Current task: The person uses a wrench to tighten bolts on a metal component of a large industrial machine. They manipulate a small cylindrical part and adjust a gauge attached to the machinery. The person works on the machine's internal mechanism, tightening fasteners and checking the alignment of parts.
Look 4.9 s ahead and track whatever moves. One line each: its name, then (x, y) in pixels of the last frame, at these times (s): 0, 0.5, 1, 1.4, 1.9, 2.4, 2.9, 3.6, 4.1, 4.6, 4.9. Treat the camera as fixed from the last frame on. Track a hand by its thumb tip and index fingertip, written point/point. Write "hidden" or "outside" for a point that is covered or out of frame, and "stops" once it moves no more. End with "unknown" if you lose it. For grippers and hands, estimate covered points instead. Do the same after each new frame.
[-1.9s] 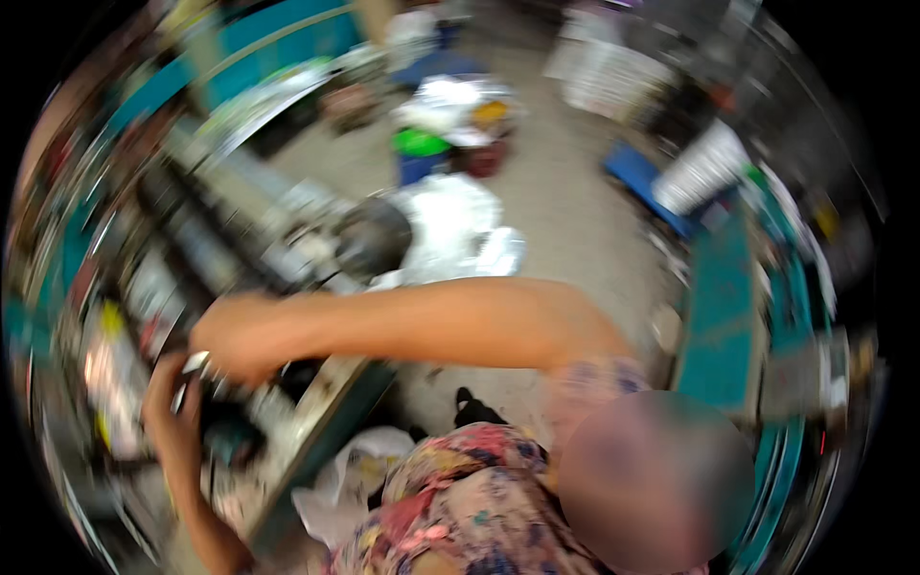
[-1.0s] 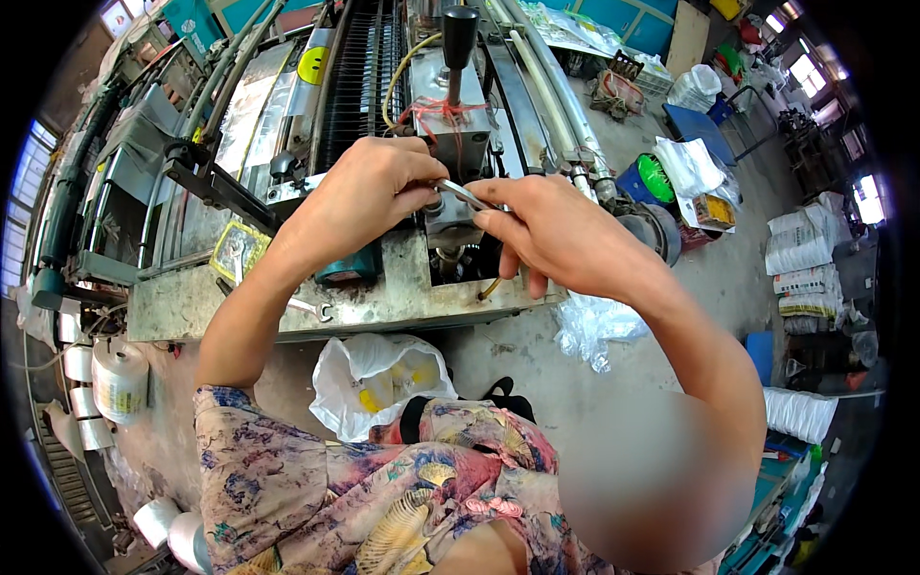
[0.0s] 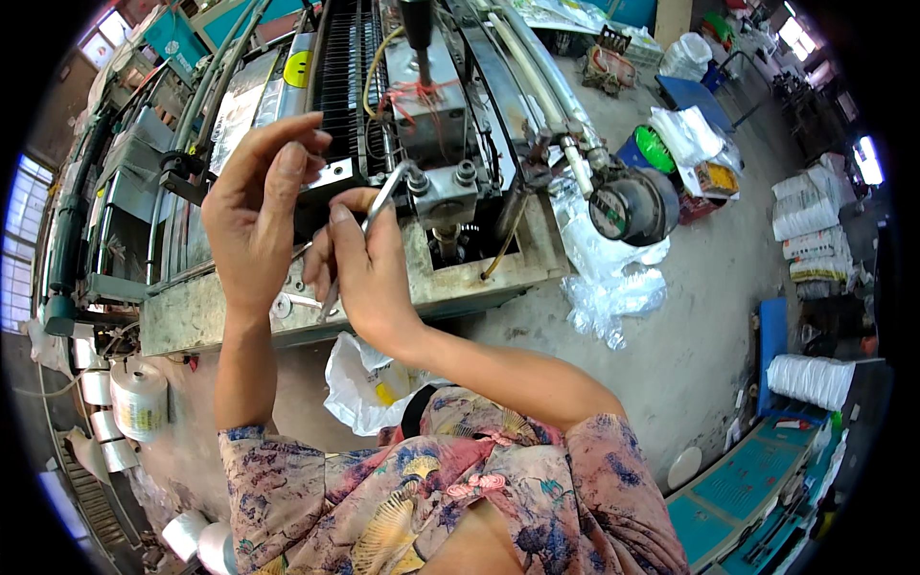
L-shaped hex key: (365, 223) (369, 209) (338, 173) (357, 179) (520, 181) (490, 149) (495, 154) (495, 143) (514, 146) stops
left hand: (300, 148)/(316, 122) (389, 254)/(351, 188) (323, 191)/(309, 198) (327, 209)/(328, 217) (462, 274)/(455, 262) (469, 151)/(475, 129) (474, 155)/(478, 136) (474, 156)/(473, 139) stops
right hand: (340, 206)/(338, 209) (330, 243)/(315, 245) (391, 313)/(377, 315) (374, 232)/(354, 216) (503, 211)/(476, 219) (510, 148)/(516, 167) (511, 159)/(522, 173) (513, 155)/(532, 173) (554, 156)/(568, 170) (551, 168)/(569, 185) (551, 160)/(566, 176)

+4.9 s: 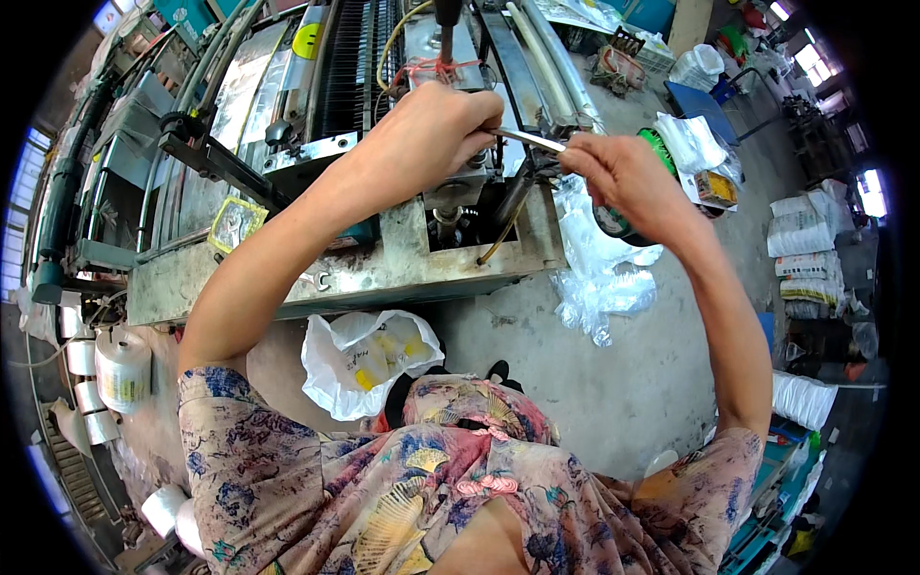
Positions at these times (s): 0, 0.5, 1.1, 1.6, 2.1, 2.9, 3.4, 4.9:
L-shaped hex key: (533, 141) (532, 143) (533, 154) (482, 149) (482, 143) (476, 157) (475, 154) (189, 271)
left hand: (492, 139)/(486, 126) (493, 136)/(495, 120) (488, 142)/(492, 129) (440, 145)/(440, 128) (435, 147)/(431, 131) (440, 144)/(441, 127) (439, 144)/(445, 127) (194, 284)/(188, 281)
right hand: (566, 153)/(578, 170) (560, 160)/(580, 183) (560, 180)/(578, 198) (522, 171)/(539, 179) (516, 164)/(542, 176) (504, 178)/(534, 201) (503, 181)/(524, 198) (488, 252)/(478, 265)

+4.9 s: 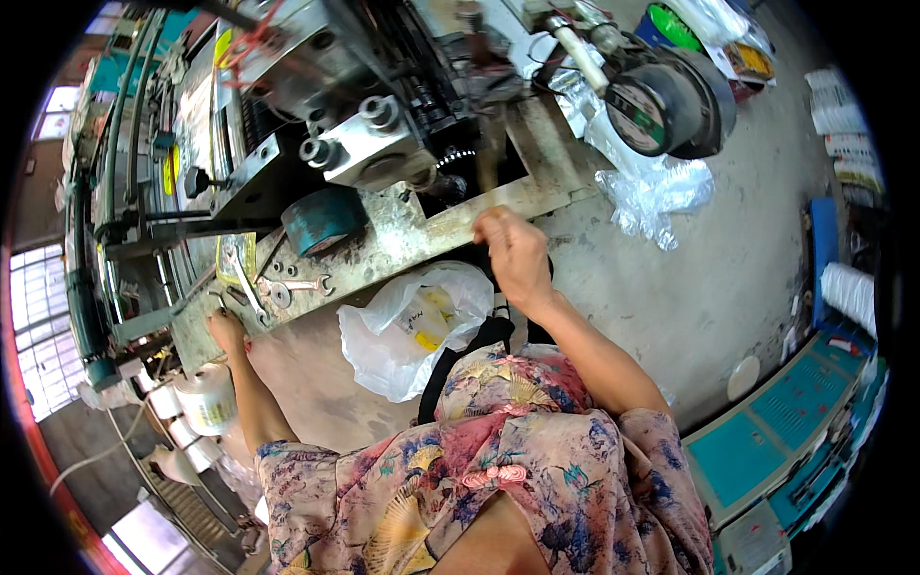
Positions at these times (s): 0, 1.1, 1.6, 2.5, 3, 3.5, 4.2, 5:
L-shaped hex key: (220, 300) (228, 325) stops
black coil spring: (237, 296) (237, 296) (237, 296) (237, 296) (237, 296) (237, 295) (238, 295) (300, 205)
thin yellowish hose: hidden (450, 146) (446, 140) (445, 133) (440, 133) (456, 156) (478, 189) (478, 189)
left hand: (227, 311)/(222, 310) (363, 239)/(364, 222) (410, 152)/(429, 145) (436, 125)/(449, 126) (442, 127)/(453, 136) (438, 130)/(453, 137) (245, 295)/(245, 301) (464, 261)/(377, 199)
right hand: (491, 204)/(486, 220) (463, 177)/(473, 201) (457, 175)/(468, 195) (460, 171)/(462, 182) (459, 170)/(464, 186) (463, 168)/(464, 180) (453, 261)/(446, 255) (506, 57)/outside

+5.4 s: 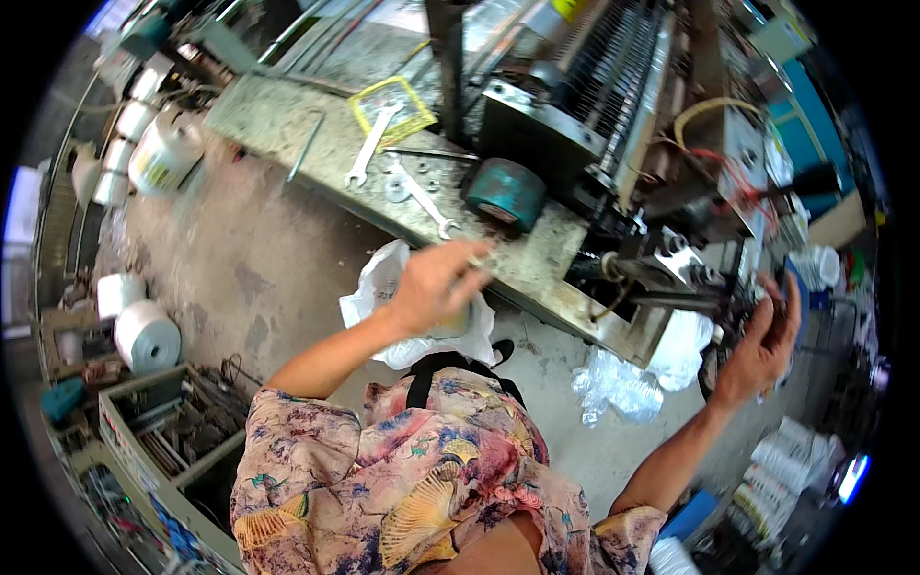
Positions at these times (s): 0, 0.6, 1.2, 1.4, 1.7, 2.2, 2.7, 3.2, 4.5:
large round metal washer: (397, 188) (395, 189) (468, 254) (675, 343) (793, 305) (777, 297) (770, 296) (753, 303) (749, 309)
small hex nut: (431, 185) (431, 185) (505, 279) hidden hidden hidden hidden (779, 308) (768, 300)
left hand: (475, 271)/(477, 246) (407, 199)/(390, 178) (467, 253)/(462, 222) (663, 339)/(675, 302) (764, 362)/(782, 245) (775, 332)/(785, 245) (768, 319)/(771, 269) (754, 315)/(759, 281) (748, 326)/(762, 285)
right hand: (771, 301)/(790, 280) (445, 195)/(448, 178) (505, 279)/(508, 256) (679, 358)/(667, 340) (804, 306)/(791, 315) (786, 288)/(776, 305) (780, 291)/(770, 306) (786, 307)/(786, 287) (772, 327)/(777, 297)

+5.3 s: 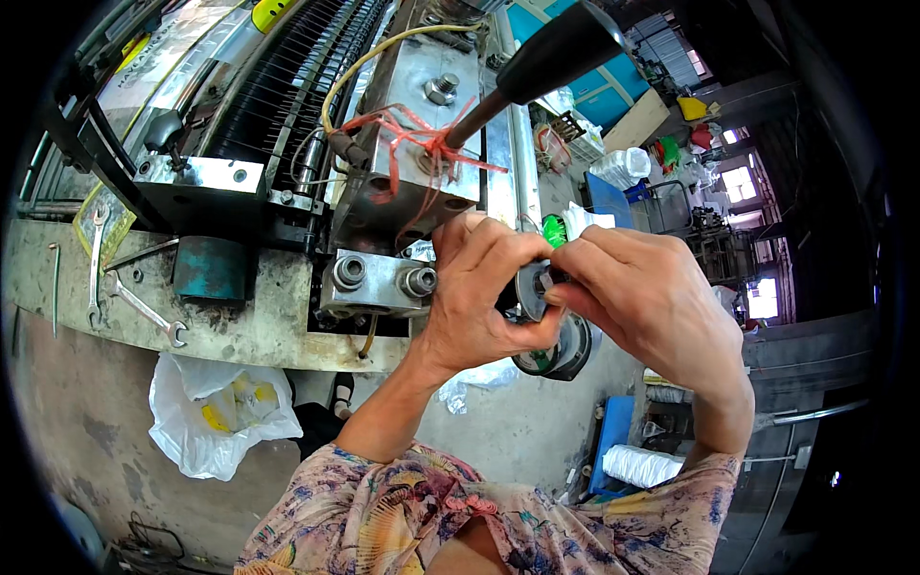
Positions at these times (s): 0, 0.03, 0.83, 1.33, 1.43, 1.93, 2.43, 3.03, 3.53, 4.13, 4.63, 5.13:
left hand: (543, 300)/(542, 249) (543, 301)/(543, 249) (543, 301)/(542, 251) (545, 305)/(545, 251) (540, 306)/(542, 252) (541, 306)/(541, 249) (543, 309)/(542, 249) (547, 308)/(541, 247) (541, 306)/(540, 246) (556, 312)/(549, 252) (518, 342)/(502, 290) (160, 302)/(141, 308)
right hand: (568, 307)/(576, 272) (565, 305)/(579, 273) (540, 304)/(578, 278) (536, 302)/(571, 280) (537, 300)/(572, 279) (525, 315)/(566, 279) (539, 300)/(566, 268) (542, 298)/(564, 272) (539, 301)/(563, 272) (548, 290)/(588, 283) (583, 259)/(593, 245) (374, 414)/(381, 406)

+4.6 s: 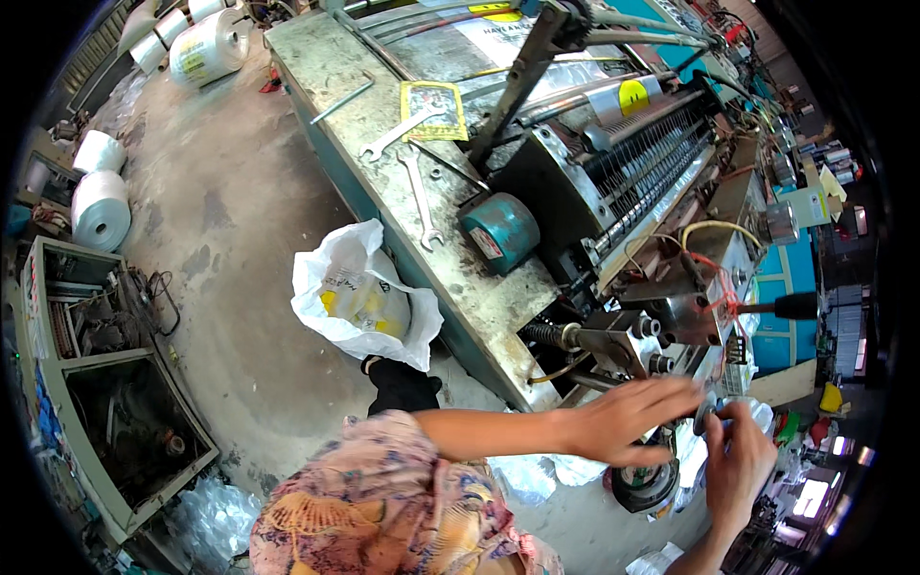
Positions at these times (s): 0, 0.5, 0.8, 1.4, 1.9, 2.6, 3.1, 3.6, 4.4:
short open-end wrench: (420, 197) (418, 187) (419, 204) (577, 305) (586, 302) (598, 299) (597, 299) (595, 298) (351, 294)
left hand: (654, 451)/(682, 410) (429, 206)/(408, 192) (398, 218)/(399, 203) (555, 321)/(549, 325) (565, 319)/(563, 323) (590, 308)/(577, 317) (588, 308)/(576, 317) (589, 307)/(576, 316) (348, 322)/(363, 305)
right hand: (722, 429)/(733, 425) (567, 418)/(583, 416) (582, 421)/(594, 415) (712, 448)/(714, 446) (730, 417)/(727, 419) (723, 316)/(749, 307) (729, 307)/(758, 283) (727, 317)/(765, 305) (468, 210)/(468, 206)

